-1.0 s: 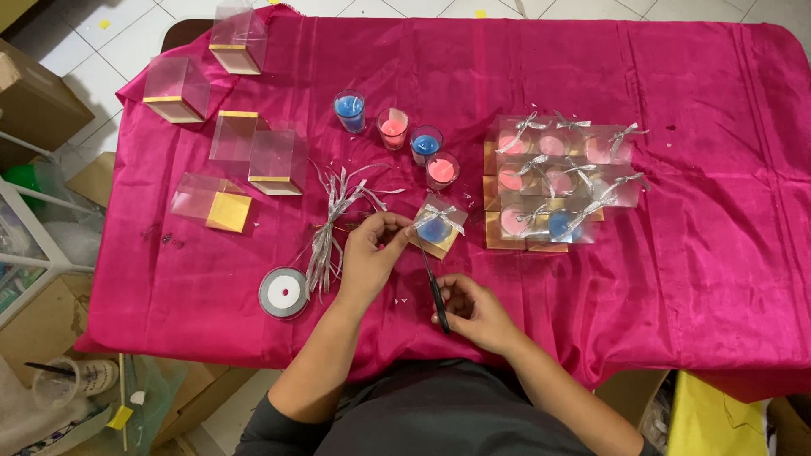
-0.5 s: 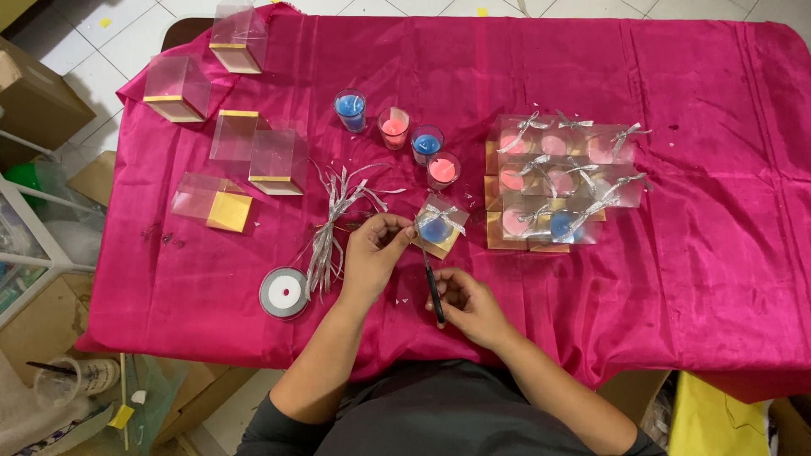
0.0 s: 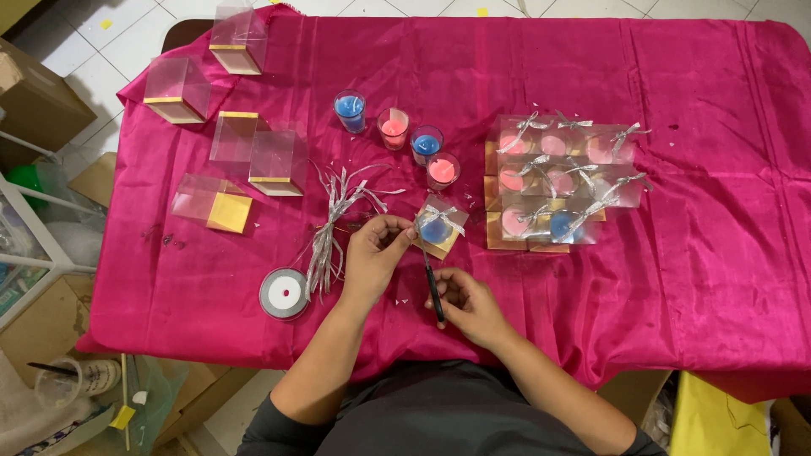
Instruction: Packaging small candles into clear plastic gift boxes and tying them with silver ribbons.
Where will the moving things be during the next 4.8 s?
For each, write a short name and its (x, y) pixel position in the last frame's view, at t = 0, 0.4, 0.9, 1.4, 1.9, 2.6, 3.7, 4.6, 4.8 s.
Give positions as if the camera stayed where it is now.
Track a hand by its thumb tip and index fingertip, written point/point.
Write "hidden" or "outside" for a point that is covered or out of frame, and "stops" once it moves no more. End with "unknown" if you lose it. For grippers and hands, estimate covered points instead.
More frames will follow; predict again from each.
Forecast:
black-handled scissors: (432, 284) (433, 285) (455, 279) stops
ribbon-tied clear gift box with blue candle: (437, 227) (435, 227) (435, 227) (438, 227) (435, 228) (431, 226) (434, 228) (545, 243) (579, 247)
left hand: (412, 231)/(415, 225) (400, 230)/(400, 223) (407, 288)/(436, 267) (433, 217)/(422, 216) (430, 215)/(429, 217) (424, 220)/(424, 217) (418, 254)/(418, 207) (516, 290)/(511, 228) (552, 294)/(555, 228)
right hand: (429, 304)/(430, 279) (434, 311)/(436, 282) (481, 299)/(476, 291) (454, 219)/(453, 205) (444, 224)/(445, 220) (433, 210)/(431, 206) (434, 260)/(466, 207) (510, 283)/(555, 214) (541, 286)/(588, 219)

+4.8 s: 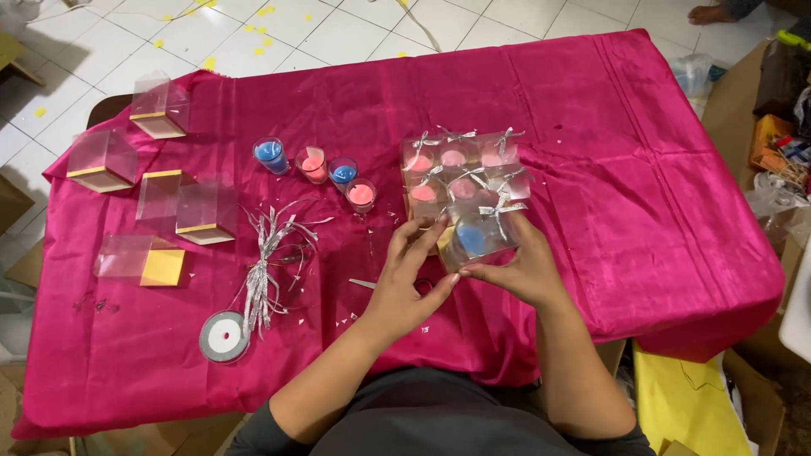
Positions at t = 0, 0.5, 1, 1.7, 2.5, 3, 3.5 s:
ribbon-tied clear gift box with blue candle: (476, 236) (542, 228) (530, 221) (519, 219) stops
left hand: (458, 280)/(445, 220) (514, 277)/(514, 217) (521, 287)/(517, 234) (506, 236)/(507, 222) (508, 212)/(505, 204) (474, 232)/(452, 183) (435, 254)/(400, 197)
right hand: (457, 278)/(483, 211) (519, 265)/(543, 201) (513, 255)/(535, 203) (538, 212)/(544, 191) (526, 210)/(528, 211) (492, 237)/(554, 203) (493, 237)/(557, 206)

